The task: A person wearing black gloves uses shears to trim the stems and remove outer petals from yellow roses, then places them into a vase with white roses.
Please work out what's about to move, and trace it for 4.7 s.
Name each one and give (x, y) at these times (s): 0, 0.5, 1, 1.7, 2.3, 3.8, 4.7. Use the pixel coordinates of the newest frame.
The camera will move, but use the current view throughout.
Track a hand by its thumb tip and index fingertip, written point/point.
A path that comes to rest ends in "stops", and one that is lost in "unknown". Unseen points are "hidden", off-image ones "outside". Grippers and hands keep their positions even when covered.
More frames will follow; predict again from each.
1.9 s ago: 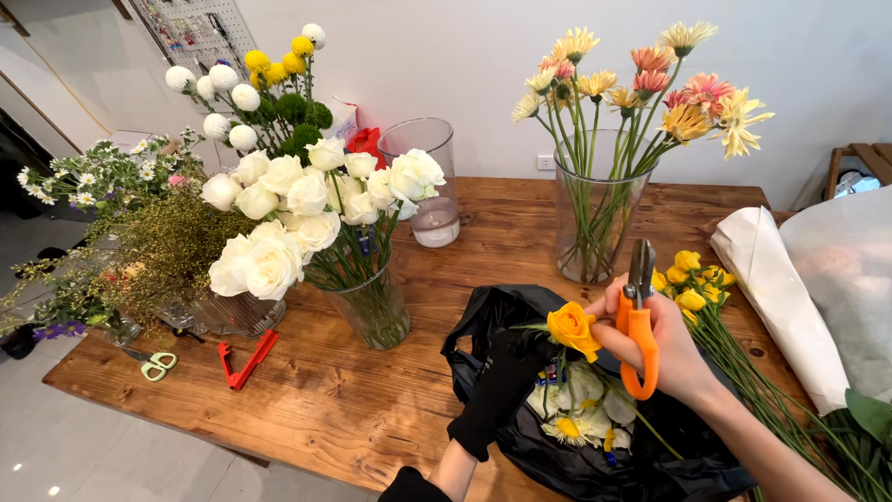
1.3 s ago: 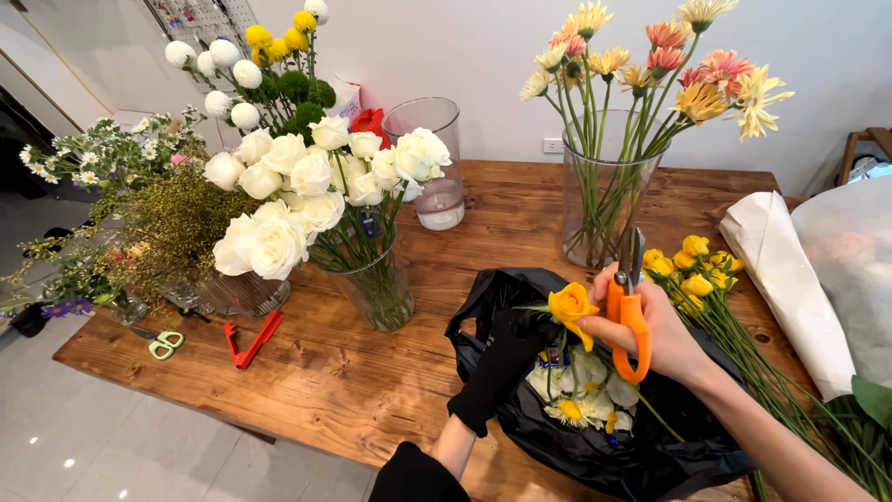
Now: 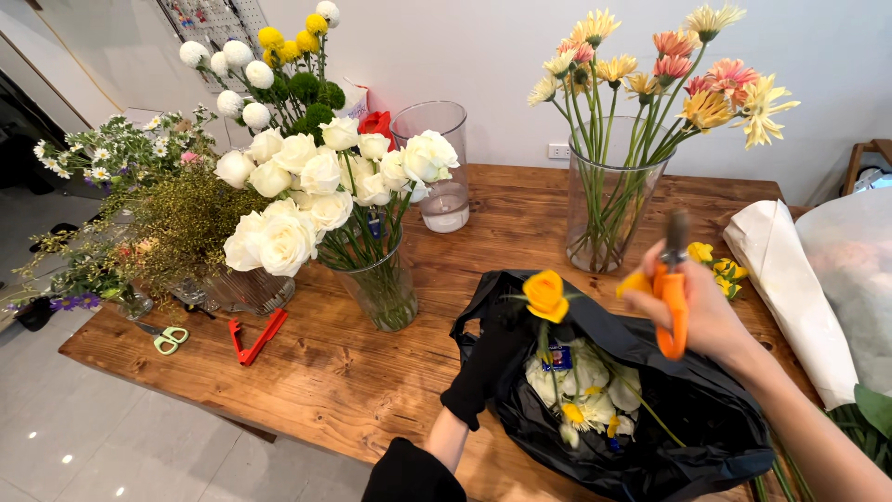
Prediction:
orange-handled shears: (672, 286) (645, 311) (651, 317) (634, 309) (630, 345) (759, 358) (793, 340)
yellow rose: (545, 296) (586, 291) (582, 287) (582, 296) (482, 227) (335, 214) (335, 214)
left hand: (538, 320)/(545, 310) (576, 324)/(576, 316) (573, 320)/(574, 300) (563, 325)/(574, 312) (480, 277)/(479, 259) (540, 287)/(526, 266) (686, 321)/(685, 304)
right hand: (624, 296)/(643, 280) (581, 326)/(623, 302) (597, 307)/(624, 303) (623, 305)/(622, 297) (599, 361)/(615, 353) (747, 359)/(761, 359) (744, 345)/(762, 337)

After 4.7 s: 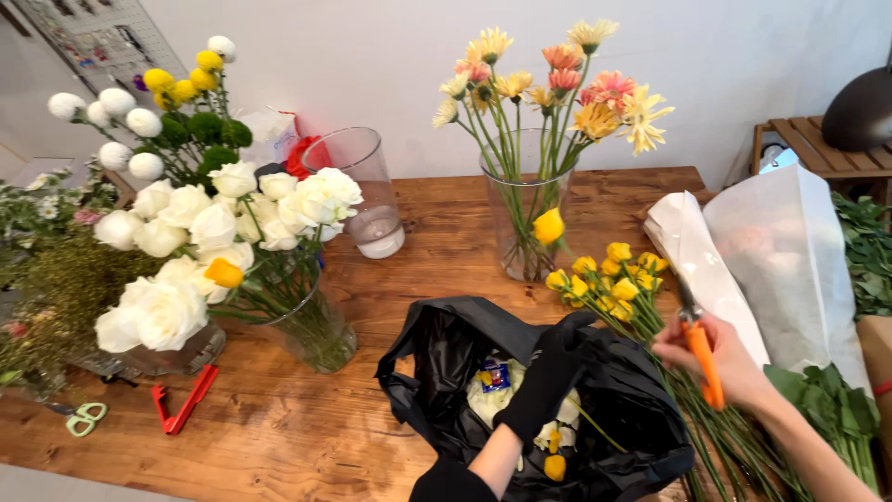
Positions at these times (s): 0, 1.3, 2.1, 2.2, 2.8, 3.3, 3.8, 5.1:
orange-handled shears: (697, 342) (589, 444) (570, 320) (570, 308) (570, 314) (571, 317) (564, 330) (546, 365)
yellow rose: (549, 226) (255, 356) (465, 272) (501, 281) (467, 320) (478, 327) (483, 340) (467, 392)
left hand: (596, 338)/(597, 318) (365, 360)/(380, 359) (502, 366)/(474, 387) (522, 375)/(495, 403) (499, 364)/(509, 353) (500, 371)/(491, 379) (499, 375)/(484, 384) (472, 401)/(475, 379)
right hand: (656, 352)/(670, 342) (563, 422)/(570, 463) (530, 326)/(545, 315) (524, 305)/(545, 293) (519, 331)/(541, 307) (520, 326)/(541, 312) (521, 338)/(535, 330) (496, 389)/(515, 370)

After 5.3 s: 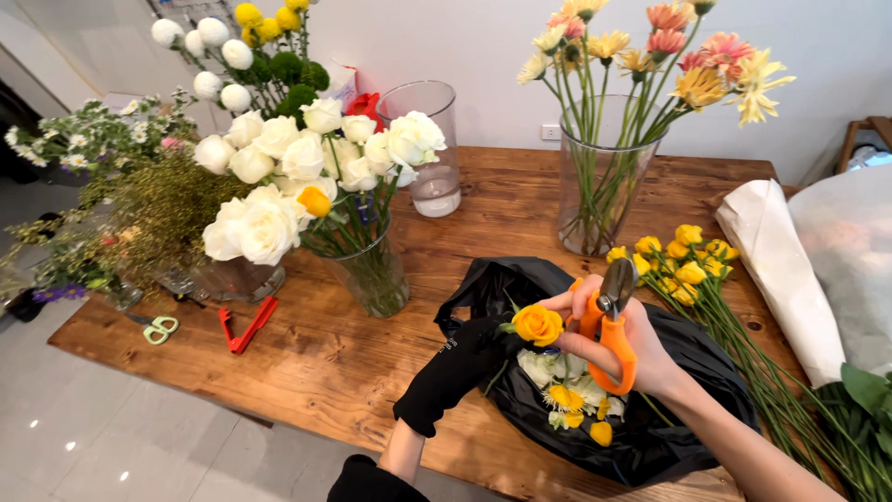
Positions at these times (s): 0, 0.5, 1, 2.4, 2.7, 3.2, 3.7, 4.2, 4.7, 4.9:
orange-handled shears: (610, 323) (602, 332) (652, 295) (777, 325) (731, 343) (713, 348) (712, 330) (685, 389) (640, 406) (646, 405)
yellow rose: (538, 325) (536, 324) (494, 268) (324, 147) (335, 199) stops
yellow rose: hidden hidden hidden (625, 254) (625, 254) (625, 254) (511, 240) (286, 314) (311, 314) (328, 306)
left hand: (511, 342)/(518, 325) (510, 339)/(519, 322) (458, 309)/(458, 314) (345, 173)/(345, 179) (383, 219)/(358, 224) (483, 273)/(469, 254) (647, 290)/(634, 266) (403, 302)/(427, 309) (413, 315)/(442, 325) (428, 311)/(458, 332)
right hand: (545, 337)/(567, 319) (544, 346)/(575, 323) (601, 294)/(622, 290) (738, 314)/(758, 316) (720, 347)/(730, 333) (701, 352)/(721, 357) (714, 330)/(699, 328) (676, 382)/(645, 395) (613, 383)/(617, 419) (611, 390)/(633, 421)

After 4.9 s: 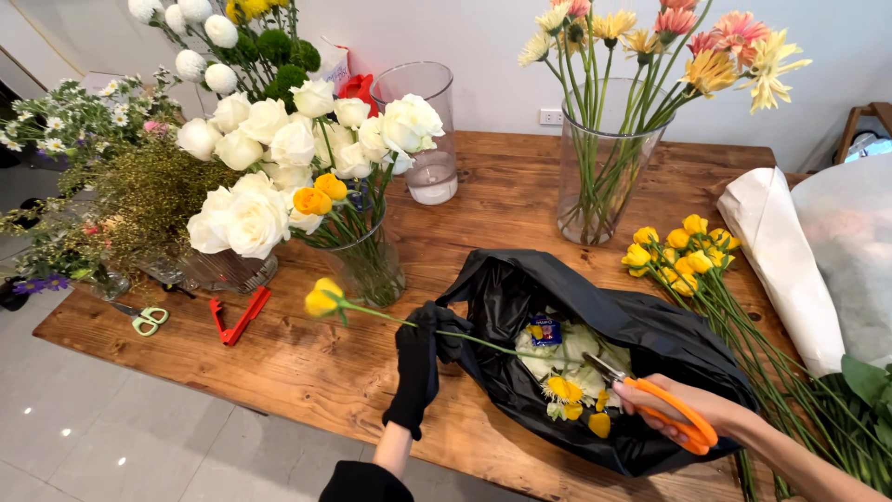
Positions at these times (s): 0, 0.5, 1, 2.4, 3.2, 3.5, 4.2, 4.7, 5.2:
orange-handled shears: (648, 397) (640, 271) (615, 273) (624, 283) (630, 280) (625, 282) (619, 282) (617, 287) (653, 284)
yellow rose: (323, 297) (555, 216) (562, 249) (548, 262) (545, 256) (546, 258) (563, 264) (563, 270) (499, 265)
left hand: (427, 303)/(457, 324) (576, 332)/(562, 338) (562, 312)/(577, 306) (519, 294)/(513, 280) (521, 296)/(521, 291) (518, 295)/(522, 288) (528, 301)/(531, 292) (523, 315)/(527, 301) (471, 314)/(483, 286)
right hand: (613, 382)/(635, 413) (586, 282)/(611, 266) (549, 289)/(563, 262) (560, 278)/(588, 270) (567, 278)/(595, 270) (563, 275)/(593, 275) (575, 281)/(602, 265) (574, 287)/(588, 268) (608, 300)/(631, 290)

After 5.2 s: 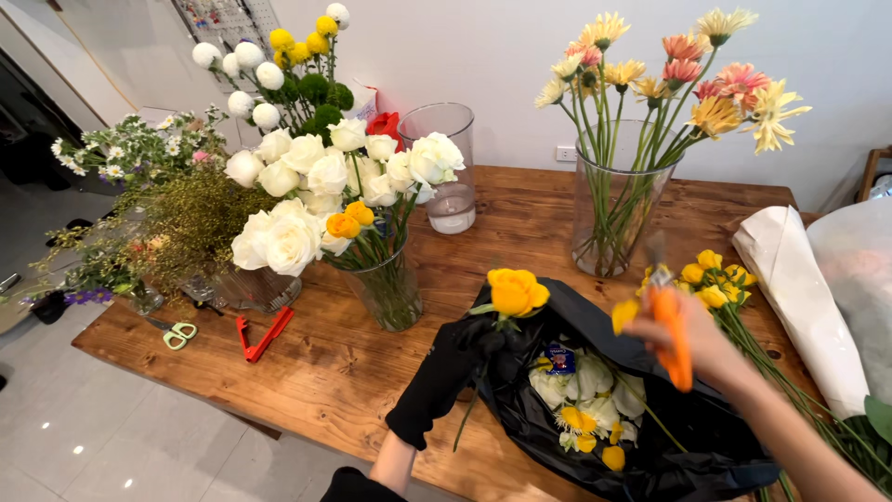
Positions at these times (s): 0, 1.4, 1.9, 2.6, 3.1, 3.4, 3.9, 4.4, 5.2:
orange-handled shears: (665, 314) (655, 344) (676, 335) (617, 350) (613, 357) (620, 360) (612, 357) (620, 357) (626, 356)
yellow rose: (516, 291) (572, 336) (581, 312) (593, 361) (604, 375) (603, 371) (607, 378) (614, 396) (572, 367)
left hand: (489, 335)/(501, 310) (532, 360)/(538, 334) (533, 343)/(539, 332) (524, 372)/(535, 379) (552, 367)/(552, 369) (570, 375)/(538, 372) (572, 372)/(546, 375) (538, 390)/(548, 405) (530, 380)/(520, 392)
right hand: (621, 328)/(643, 319) (598, 349)/(631, 338) (615, 331)/(649, 331) (591, 352)/(613, 349) (613, 353)/(611, 360) (598, 368)/(605, 355) (599, 362)/(611, 359) (603, 383)/(617, 362) (598, 365)/(616, 354)

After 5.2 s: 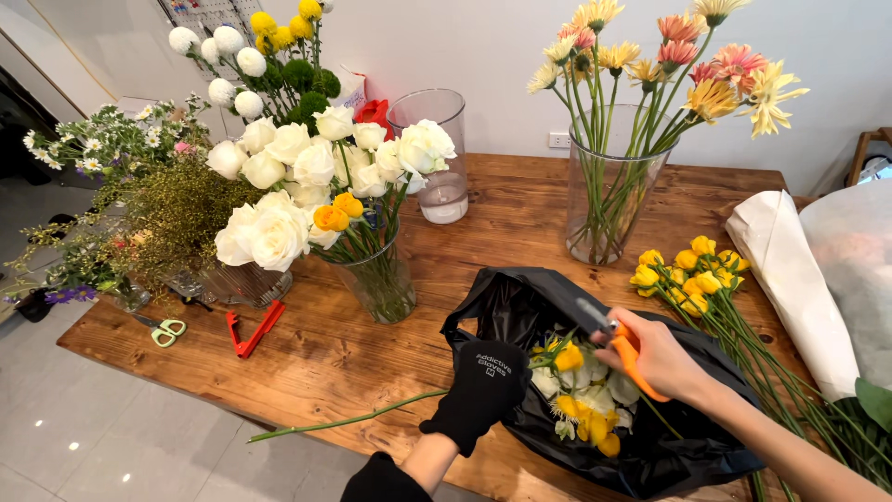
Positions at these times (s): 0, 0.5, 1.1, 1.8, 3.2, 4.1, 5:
orange-handled shears: (622, 346) (604, 344) (594, 331) (631, 343) (626, 333) (613, 316) (620, 318)
yellow rose: (567, 357) (589, 363) (587, 344) (551, 322) (554, 308) (555, 309) (538, 303)
left hand: (525, 371)/(515, 384) (543, 370)/(529, 384) (540, 367)/(541, 379) (513, 353)/(517, 355) (527, 335)/(525, 332) (532, 341)/(527, 333) (511, 341)/(522, 324)
right hand: (594, 355)/(612, 343) (580, 354)/(603, 345) (599, 331)/(594, 330) (607, 360)/(623, 351) (557, 336)/(598, 326) (560, 326)/(584, 315) (575, 327)/(597, 316)

